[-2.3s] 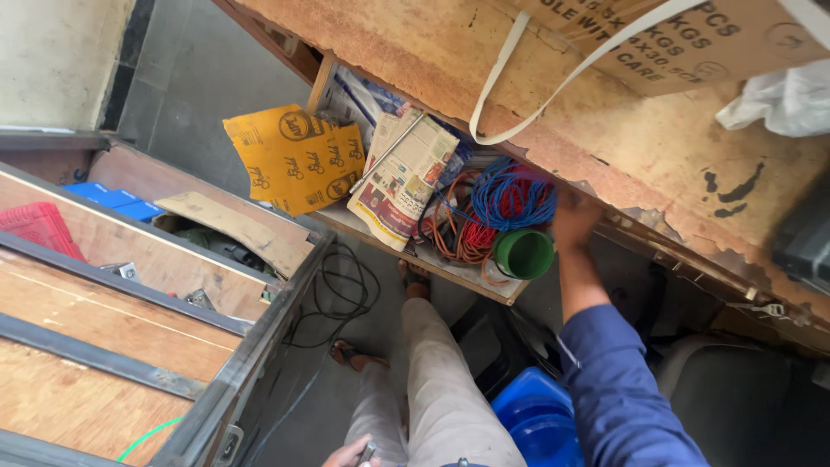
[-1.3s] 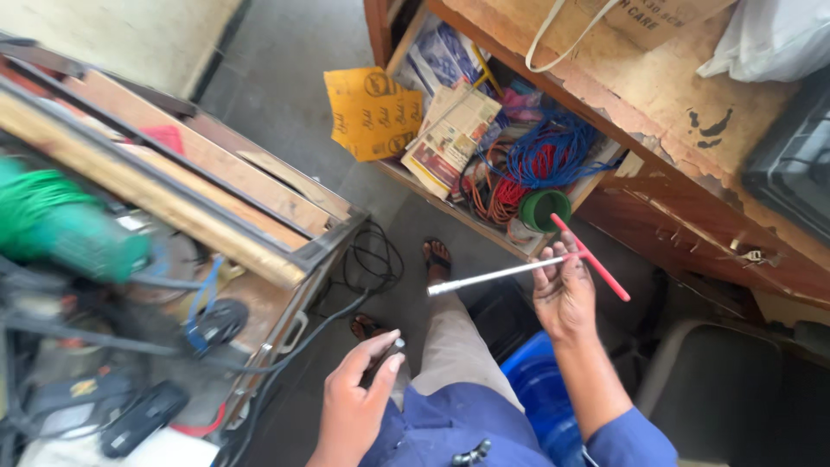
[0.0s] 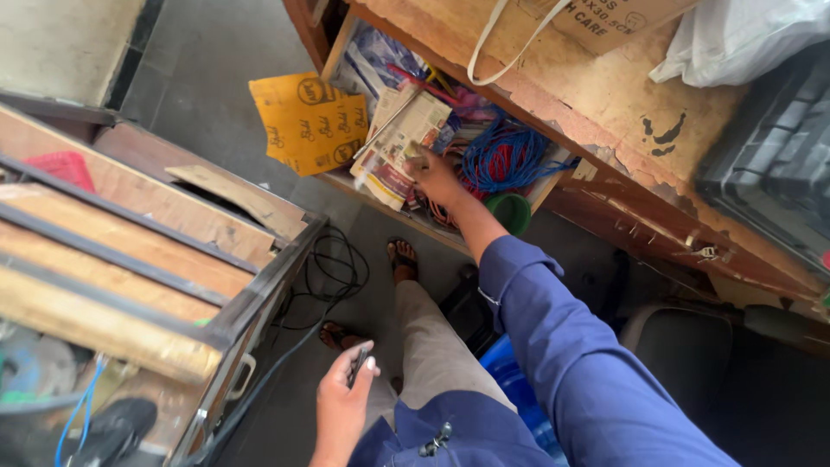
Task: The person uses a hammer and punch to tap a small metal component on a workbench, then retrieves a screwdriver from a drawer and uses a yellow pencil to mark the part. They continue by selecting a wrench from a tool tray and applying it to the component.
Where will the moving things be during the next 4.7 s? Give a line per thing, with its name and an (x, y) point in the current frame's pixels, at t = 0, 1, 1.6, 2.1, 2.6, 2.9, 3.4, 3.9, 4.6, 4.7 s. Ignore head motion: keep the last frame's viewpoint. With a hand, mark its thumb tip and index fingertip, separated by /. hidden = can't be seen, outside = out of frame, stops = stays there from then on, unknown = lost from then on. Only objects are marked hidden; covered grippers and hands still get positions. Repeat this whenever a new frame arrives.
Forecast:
red T-handle socket wrench: (399, 117) (379, 110) stops
small dark metal punch: (359, 363) (400, 268) (418, 239) (417, 225) (416, 219) (415, 222) (417, 225) (419, 228) (344, 223) (359, 218)
bundle of blue wire: (506, 156) (517, 154) (510, 172) (500, 178) (510, 184) (504, 177) (495, 187) (481, 176) (499, 166) (499, 166)
clear plastic bag: hidden hidden hidden hidden (477, 139) (459, 158) (414, 179) (476, 140) hidden hidden
pink plastic bag: (467, 101) (467, 101) (467, 101) (467, 101) (461, 125) (454, 140) (427, 149) (454, 106) stops
left hand: (373, 359)/(371, 342) (411, 262)/(414, 257) (434, 231)/(427, 209) (428, 219)/(426, 199) (427, 213)/(423, 193) (425, 217)/(422, 195) (438, 231)/(431, 209) (429, 217)/(429, 197) (354, 209)/(341, 198) (368, 202)/(351, 181)
right hand: (387, 137)/(388, 120) (449, 176)/(472, 151) (448, 212)/(465, 189) (452, 125)/(488, 99) (473, 172)/(475, 160) (462, 199)/(458, 180) (428, 217)/(425, 197) (499, 162)/(517, 141) (415, 268)/(415, 261) (417, 263)/(416, 257)

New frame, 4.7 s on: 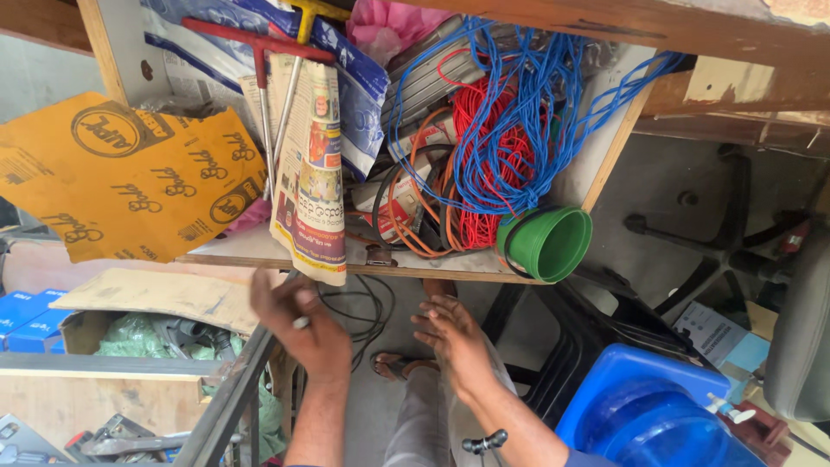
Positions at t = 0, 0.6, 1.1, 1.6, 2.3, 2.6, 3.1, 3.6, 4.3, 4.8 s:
small dark metal punch: (298, 319) (118, 266) (138, 280) (168, 299) (292, 379) (310, 377) (278, 299) hidden hidden hidden
folded newspaper: (306, 169) (213, 143) (246, 126) (137, 153) stops
yellow T-handle socket wrench: hidden hidden hidden (158, 244) (357, 322) (366, 316) (275, 175) (274, 166) stops
left hand: (304, 283)/(258, 262) (147, 211)/(107, 223) (328, 175)/(315, 158) (167, 254)/(156, 236) (296, 356)/(309, 366) (311, 351)/(325, 355) (256, 268)/(215, 244) (349, 240)/(346, 196) (362, 266)/(369, 250) (431, 337)/(433, 318)
right hand: (436, 314)/(433, 300) (361, 409)/(364, 385) (360, 416)/(364, 397) (335, 417)/(344, 394) (413, 323)/(407, 324) (424, 324)/(409, 315) (347, 398)/(357, 379) (348, 394)/(359, 372) (359, 390)/(366, 369) (362, 382)/(355, 362)

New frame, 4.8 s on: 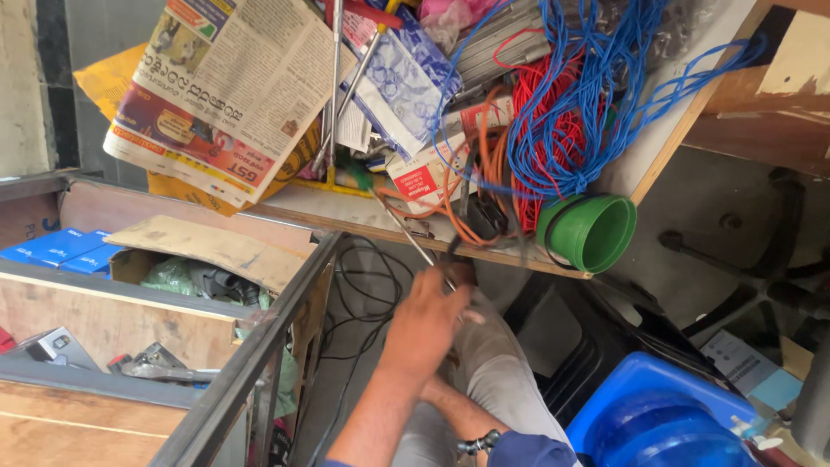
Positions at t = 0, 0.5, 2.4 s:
green-handled screwdriver: (389, 211) (343, 226) hidden
left hand: (460, 312)/(465, 294) (318, 327)/(301, 293) outside
right hand: (381, 355)/(375, 336) (365, 367)/(362, 355) unknown

